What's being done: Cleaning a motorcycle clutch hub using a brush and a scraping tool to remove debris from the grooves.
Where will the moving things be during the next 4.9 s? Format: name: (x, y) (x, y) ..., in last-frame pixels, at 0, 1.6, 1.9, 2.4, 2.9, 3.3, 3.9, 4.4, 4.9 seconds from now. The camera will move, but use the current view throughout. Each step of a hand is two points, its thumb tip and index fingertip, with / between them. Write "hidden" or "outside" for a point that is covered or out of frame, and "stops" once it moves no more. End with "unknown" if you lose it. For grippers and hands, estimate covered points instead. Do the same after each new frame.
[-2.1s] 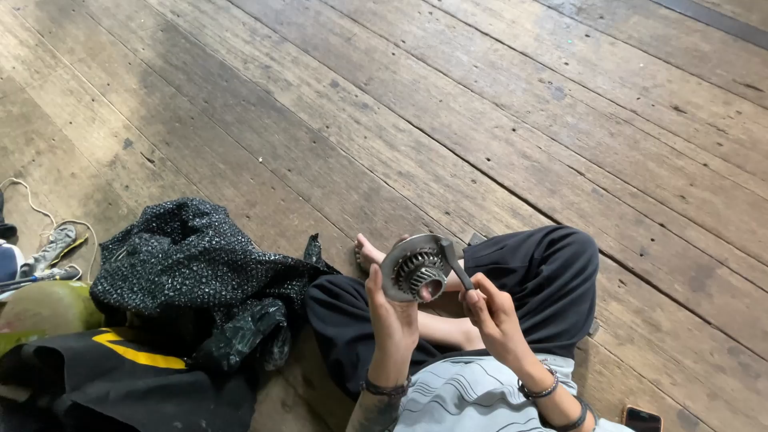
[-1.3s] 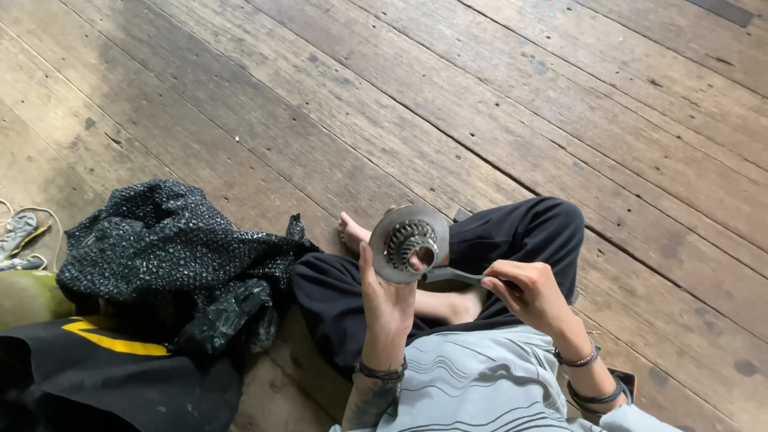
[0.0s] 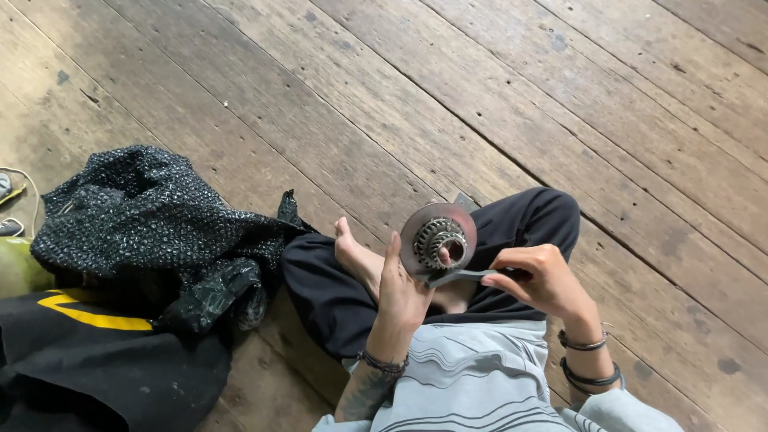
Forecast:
metal clutch hub with gear teeth: (438, 241) (381, 250) (367, 254) (385, 253) (362, 255) (367, 272) (371, 276) (385, 283) (397, 289)
flat metal scraping tool: (468, 276) (417, 284) (412, 279) (419, 273) (400, 289) (437, 265) (449, 244) (448, 249) (446, 254)
left hand: (391, 228)/(423, 226) (344, 309)/(362, 228) (337, 322)/(352, 228) (341, 292)/(363, 229) (313, 256)/(311, 235) (322, 295)/(323, 249) (326, 286)/(329, 244) (350, 279)/(398, 251) (367, 285)/(416, 255)
right hand: (483, 275)/(491, 279) (422, 282)/(446, 294) (421, 282)/(438, 297) (423, 278)/(436, 294) (410, 294)/(426, 308) (437, 272)/(449, 269) (459, 240)/(465, 251) (455, 254)/(465, 258) (458, 256)/(463, 248)

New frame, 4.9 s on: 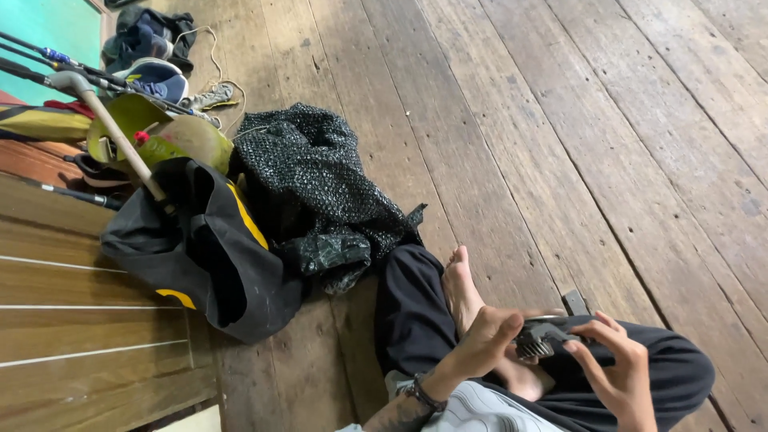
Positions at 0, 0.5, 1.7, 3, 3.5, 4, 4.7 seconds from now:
metal clutch hub with gear teeth: (534, 336) (532, 332) (514, 324) (515, 327) (509, 323) (516, 326) (516, 328)
flat metal scraping tool: (562, 336) (562, 335) (601, 320) (551, 334) (542, 334) (557, 326) (553, 334)
left hand: (517, 316)/(558, 318) (517, 320)/(552, 310) (510, 308)/(521, 315) (496, 306)/(478, 330) (492, 298)/(476, 326) (498, 298)/(494, 321) (500, 300)/(489, 326)
right hand: (575, 344)/(582, 340) (570, 340)/(577, 341) (611, 339)/(598, 334) (559, 347)/(557, 362) (554, 344)/(556, 361) (564, 341)/(561, 359) (562, 345)/(554, 360)

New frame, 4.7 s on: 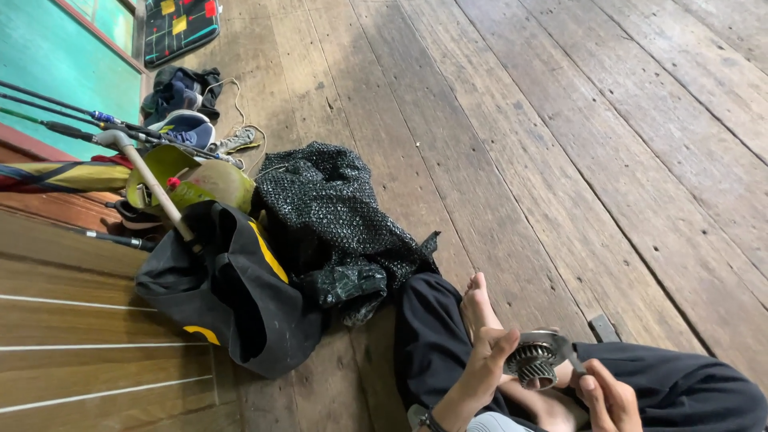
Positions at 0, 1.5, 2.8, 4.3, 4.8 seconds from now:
metal clutch hub with gear teeth: (535, 358) (517, 359) (537, 368) (528, 355) (524, 352)
flat metal scraping tool: (576, 364) (552, 365) (565, 370) (554, 354) (550, 354)
left hand: (516, 329)/(507, 356) (505, 333)/(535, 336) (536, 354)/(551, 346) (508, 324)/(540, 330) (512, 327)/(542, 332)
right hand: (586, 375)/(580, 392) (560, 374)/(576, 396) (569, 382)/(556, 374) (551, 362)/(538, 374) (557, 365)/(542, 379)

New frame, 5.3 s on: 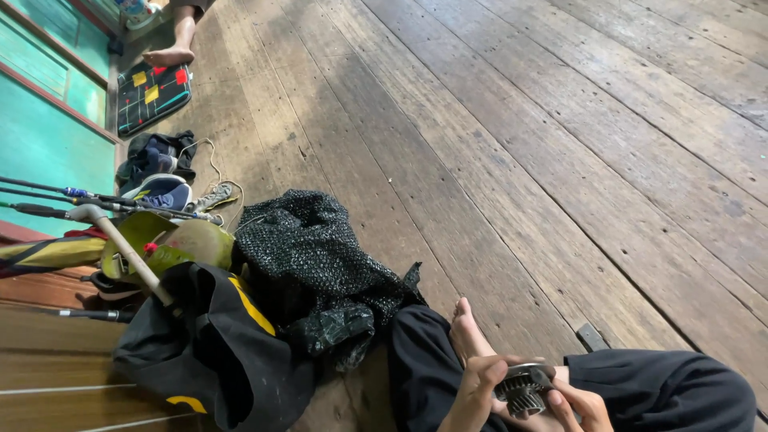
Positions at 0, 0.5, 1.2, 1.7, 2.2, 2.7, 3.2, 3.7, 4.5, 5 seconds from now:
metal clutch hub with gear teeth: (524, 385) (511, 379) (517, 378) (520, 381) (509, 372) (507, 372) (517, 374) (510, 369) (501, 368) (495, 369)
flat metal scraping tool: (547, 384) (545, 380) (548, 376) (543, 376) (541, 371) (568, 356) (553, 377) (562, 360) (574, 342) (559, 352)
left hand: (509, 359)/(541, 364) (497, 351)/(530, 360) (502, 351)/(539, 358) (508, 356)/(537, 360) (487, 349)/(519, 350) (489, 346)/(519, 355) (496, 345)/(522, 349) (490, 342)/(518, 350) (482, 342)/(510, 347) (465, 339)/(488, 346)
right hand: (551, 394)/(535, 378) (555, 397)/(554, 381) (557, 384)/(552, 387) (552, 385)/(549, 402) (551, 382)/(534, 382) (575, 370)/(569, 392) (564, 382)/(561, 399) (573, 378)/(567, 392) (584, 366)/(577, 384) (570, 369)/(555, 376)

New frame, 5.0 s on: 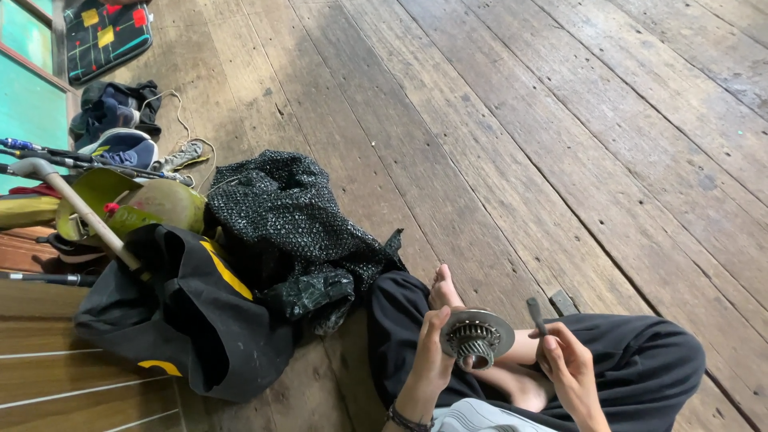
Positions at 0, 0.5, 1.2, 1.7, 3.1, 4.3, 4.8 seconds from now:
metal clutch hub with gear teeth: (476, 337) (486, 337) (522, 358) (509, 352) (496, 351) (488, 313) (483, 312)
flat metal scraping tool: (539, 322) (529, 344) (535, 346) (534, 337) (539, 331) (487, 353) (487, 351)
left hand: (447, 309)/(470, 315) (466, 315)/(496, 315) (505, 346)/(527, 338) (499, 342)/(517, 338) (491, 335)/(506, 334) (455, 319)/(470, 294) (457, 325)/(459, 296)
right hand: (549, 337)/(533, 343) (538, 341)/(536, 353) (536, 344)/(543, 349) (537, 339)/(547, 345) (544, 333)/(553, 341) (499, 361)/(505, 359) (493, 357)/(499, 360)

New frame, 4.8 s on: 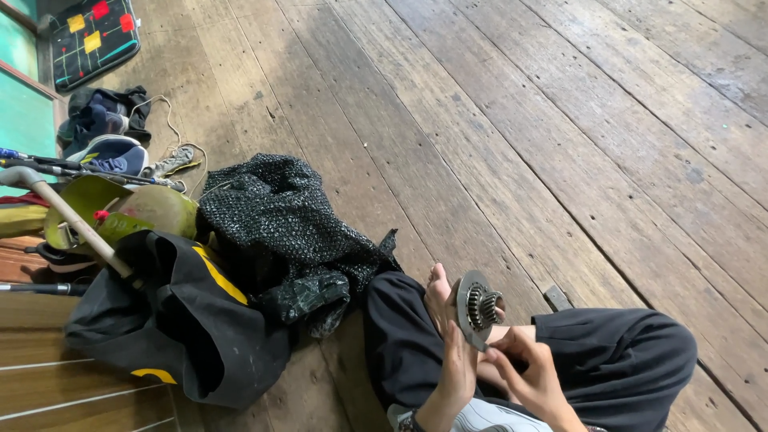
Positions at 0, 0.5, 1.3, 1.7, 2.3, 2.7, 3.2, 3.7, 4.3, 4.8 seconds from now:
metal clutch hub with gear teeth: (478, 308) (476, 308) (482, 313) (484, 313) (477, 305) (480, 309) (460, 323) (496, 358) stops
flat metal scraping tool: (482, 347) (482, 347) (488, 339) (488, 340) (484, 339) (485, 341) (549, 292) (530, 308) (525, 342) (529, 349)
left hand: (452, 322)/(453, 293) (454, 321)/(458, 289) (468, 340)/(452, 284) (473, 342)/(462, 283) (477, 338)/(462, 285) (486, 343)/(466, 286) (425, 314)/(451, 308) (483, 347)/(498, 342) (515, 361)/(512, 337) (506, 350)/(515, 332)
right hand: (488, 353)/(494, 356) (490, 351)/(495, 355) (493, 345)/(502, 350) (493, 347)/(498, 331) (493, 348)/(501, 356) (492, 348)/(502, 357) (558, 302)/(554, 302) (534, 326)/(531, 318) (531, 347)/(541, 332) (518, 350)/(528, 343)

